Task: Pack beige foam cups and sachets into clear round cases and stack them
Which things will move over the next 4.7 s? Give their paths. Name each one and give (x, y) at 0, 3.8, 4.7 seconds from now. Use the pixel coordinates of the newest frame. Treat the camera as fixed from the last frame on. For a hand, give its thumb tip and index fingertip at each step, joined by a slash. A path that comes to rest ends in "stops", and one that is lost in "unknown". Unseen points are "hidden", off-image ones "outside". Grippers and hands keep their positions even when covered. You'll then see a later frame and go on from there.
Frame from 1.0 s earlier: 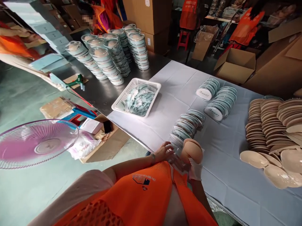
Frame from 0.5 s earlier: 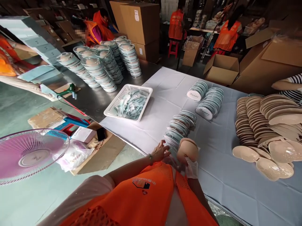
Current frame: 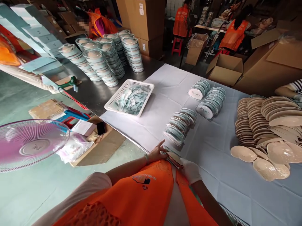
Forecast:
stack of filled clear round cases: (180, 127) (180, 127) (176, 138)
clear round case: (173, 161) (171, 149) hidden
left hand: (167, 157)/(170, 153) (173, 139)/(170, 127) (179, 139)/(177, 126)

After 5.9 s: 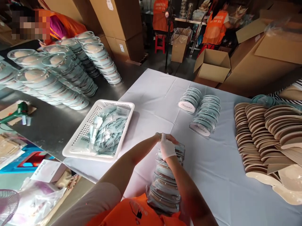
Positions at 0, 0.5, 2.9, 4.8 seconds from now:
stack of filled clear round cases: (166, 178) (167, 179) (165, 179) (172, 176)

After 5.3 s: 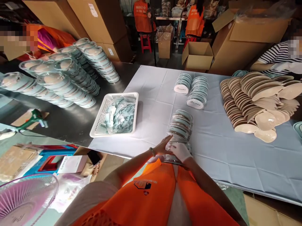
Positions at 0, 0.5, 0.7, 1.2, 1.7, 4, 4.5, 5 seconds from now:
stack of filled clear round cases: (179, 135) (179, 138) (179, 138) (180, 139) (179, 136) (44, 107) (43, 89) (48, 80)
left hand: (172, 156)/(173, 138) (168, 165)/(169, 153) (166, 165)/(169, 153) (167, 165)/(170, 153) (173, 165)/(174, 156) unknown
right hand: (177, 147)/(177, 152) (186, 164)/(186, 162) (188, 163)/(189, 159) (185, 167)/(187, 167) (173, 158)/(172, 155) (38, 93)/(37, 84) (44, 86)/(35, 79) (150, 102)/(157, 99)

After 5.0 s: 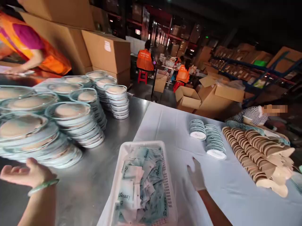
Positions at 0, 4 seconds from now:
stack of clear round cases with teal inserts: (215, 142) outside
left hand: (49, 151)/(26, 153) outside/(201, 225)
right hand: (188, 165)/(191, 158) outside

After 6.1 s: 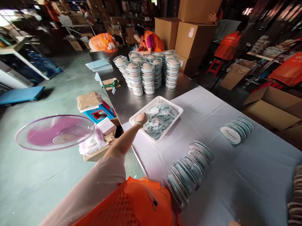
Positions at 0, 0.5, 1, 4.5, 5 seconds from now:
beige foam cup pair: hidden (240, 204) (207, 185) hidden hidden
beige foam cup pair: hidden hidden hidden outside (181, 197)
left hand: (149, 113)/(148, 116) (203, 187)/(204, 186) (202, 184)/(203, 173) (216, 207)/(210, 205) (189, 197)/(185, 178)

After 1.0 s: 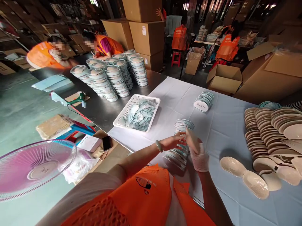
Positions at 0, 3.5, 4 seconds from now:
beige foam cup pair: hidden (261, 170) (177, 156)
left hand: (186, 138)/(187, 134) (199, 148)/(196, 151) (181, 152)/(176, 145)
right hand: (191, 147)/(196, 141) (272, 171)/(258, 168) unknown

